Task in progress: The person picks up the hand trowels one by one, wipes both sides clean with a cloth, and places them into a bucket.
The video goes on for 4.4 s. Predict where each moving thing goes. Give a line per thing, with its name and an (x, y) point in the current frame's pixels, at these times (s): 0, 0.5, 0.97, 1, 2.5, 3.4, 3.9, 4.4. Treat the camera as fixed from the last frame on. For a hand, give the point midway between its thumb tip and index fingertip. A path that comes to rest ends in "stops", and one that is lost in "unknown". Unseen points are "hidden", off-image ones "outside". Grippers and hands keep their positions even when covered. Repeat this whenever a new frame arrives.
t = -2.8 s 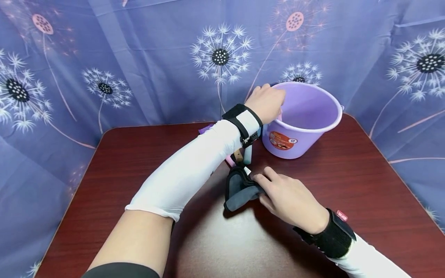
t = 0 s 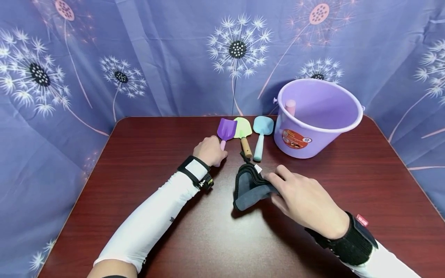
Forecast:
purple trowel with pink handle: (225, 137) (214, 140) (209, 135) (209, 135) (223, 148) (224, 140) stops
dark gray cloth with black trim: (250, 188) (253, 175) (250, 157) (250, 157) (241, 149) (254, 139) (241, 150) (244, 153)
left hand: (224, 151) (207, 148) (197, 144) (197, 144) (211, 155) (209, 152) (213, 153) (213, 152)
right hand: (272, 186) (270, 174) (270, 155) (270, 154) (262, 141) (275, 139) (258, 151) (260, 151)

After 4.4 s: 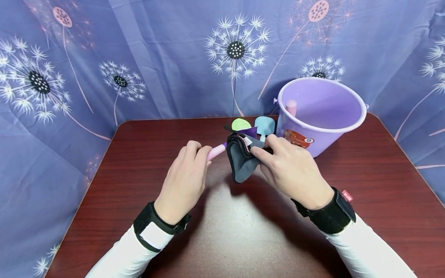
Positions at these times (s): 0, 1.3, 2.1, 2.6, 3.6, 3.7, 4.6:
dark gray cloth with black trim: (243, 156) (249, 152) (240, 161) (242, 158) (256, 150) (256, 150) (245, 159)
left hand: (211, 155) (212, 154) (213, 155) (209, 152) (203, 150) (204, 151) (211, 158)
right hand: (259, 153) (267, 155) (256, 162) (255, 159) (266, 152) (266, 151) (261, 159)

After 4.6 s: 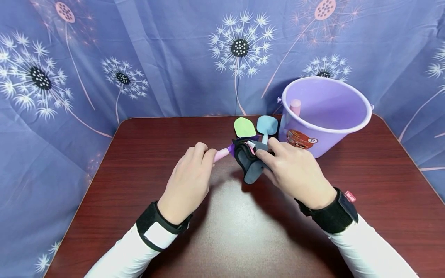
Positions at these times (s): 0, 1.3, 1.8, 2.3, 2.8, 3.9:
purple trowel with pink handle: (230, 150) (230, 152) (228, 146) (225, 141) (224, 138) (224, 144)
dark gray cloth with black trim: (249, 158) (249, 158) (257, 151) (259, 144) (253, 147) (239, 155)
right hand: (265, 159) (261, 154) (273, 146) (278, 142) (271, 148) (254, 154)

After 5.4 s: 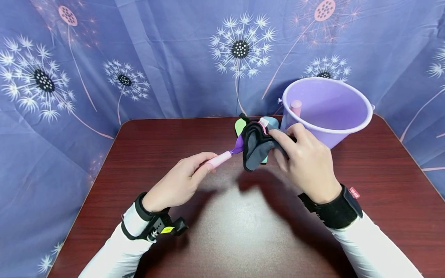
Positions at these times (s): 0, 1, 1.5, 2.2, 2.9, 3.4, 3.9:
purple trowel with pink handle: (234, 151) (232, 147) (231, 146) (230, 143) (224, 139) stops
dark gray cloth with black trim: (257, 145) (256, 144) (248, 152) (244, 156) (246, 152) (257, 144) (262, 142)
left hand: (221, 164) (218, 162) (219, 164) (217, 161) (214, 155) stops
right hand: (278, 137) (277, 142) (265, 151) (261, 154) (261, 148) (276, 140) (277, 141)

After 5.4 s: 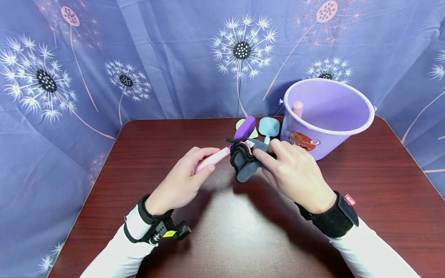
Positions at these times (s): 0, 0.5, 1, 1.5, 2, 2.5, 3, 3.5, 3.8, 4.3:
dark gray cloth with black trim: (245, 159) (248, 157) (258, 149) (264, 142) (267, 141) (264, 144) (255, 150) (248, 154) (244, 156) (244, 157)
right hand: (261, 157) (264, 154) (277, 145) (284, 139) (287, 136) (277, 142) (269, 149) (261, 154) (259, 156) (262, 153)

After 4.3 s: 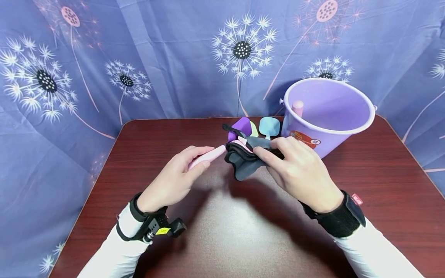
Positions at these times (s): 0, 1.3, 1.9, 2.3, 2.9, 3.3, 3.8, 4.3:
purple trowel with pink handle: (227, 144) (234, 151) (232, 145) (231, 142) (218, 127) (224, 119) (252, 104) (295, 93)
dark gray cloth with black trim: (244, 157) (262, 144) (262, 142) (259, 144) (253, 154) (254, 167) (257, 175) (255, 185)
left hand: (215, 156) (218, 160) (216, 157) (216, 155) (207, 145) (213, 134) (235, 113) (274, 98)
right hand: (262, 153) (282, 135) (282, 138) (278, 141) (268, 154) (269, 164) (276, 172) (272, 182)

